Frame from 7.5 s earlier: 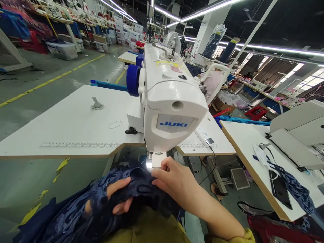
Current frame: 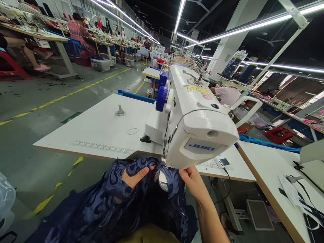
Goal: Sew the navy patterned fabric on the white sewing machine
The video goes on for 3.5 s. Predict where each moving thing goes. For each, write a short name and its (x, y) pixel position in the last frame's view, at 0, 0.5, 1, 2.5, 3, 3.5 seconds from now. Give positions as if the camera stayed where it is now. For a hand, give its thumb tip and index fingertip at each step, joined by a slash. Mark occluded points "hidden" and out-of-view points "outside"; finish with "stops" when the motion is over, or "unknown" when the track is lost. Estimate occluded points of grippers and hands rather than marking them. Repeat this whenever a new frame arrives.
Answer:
navy patterned garment: (127, 202) (132, 193) (125, 203) (146, 190) (140, 192) (146, 194)
left hand: (151, 166)/(153, 168) (144, 164)/(145, 164) (153, 184)/(149, 192) (168, 166)/(167, 163) (169, 165)/(170, 162) (169, 165)/(167, 164)
right hand: (179, 168)/(175, 161) (179, 170)/(179, 167) (195, 209)/(190, 206) unknown

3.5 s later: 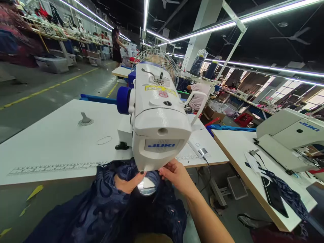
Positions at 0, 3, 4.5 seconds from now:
navy patterned garment: (122, 209) (122, 208) (107, 218)
left hand: (146, 170)/(145, 169) (146, 169)/(144, 165) (131, 164)/(137, 175)

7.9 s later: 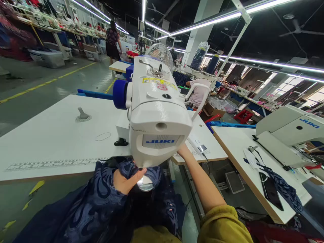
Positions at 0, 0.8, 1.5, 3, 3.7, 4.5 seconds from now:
right hand: (171, 142)/(169, 143) (157, 169)/(155, 169) (156, 169)/(156, 167) (153, 166)/(151, 164) (154, 164)/(154, 163) (160, 166)/(161, 163)

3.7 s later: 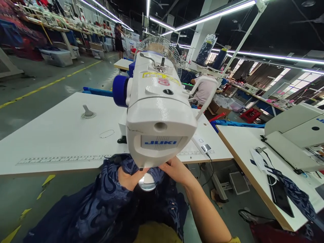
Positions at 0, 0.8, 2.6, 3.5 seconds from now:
navy patterned garment: (119, 205) (120, 202) (103, 218) (112, 209)
left hand: (149, 163)/(148, 161) (146, 164)/(147, 162) (120, 167)/(129, 174) (121, 169)/(118, 184)
right hand: (156, 163)/(156, 162) (162, 165)/(163, 162) (160, 164)/(158, 161) (163, 170)/(163, 167)

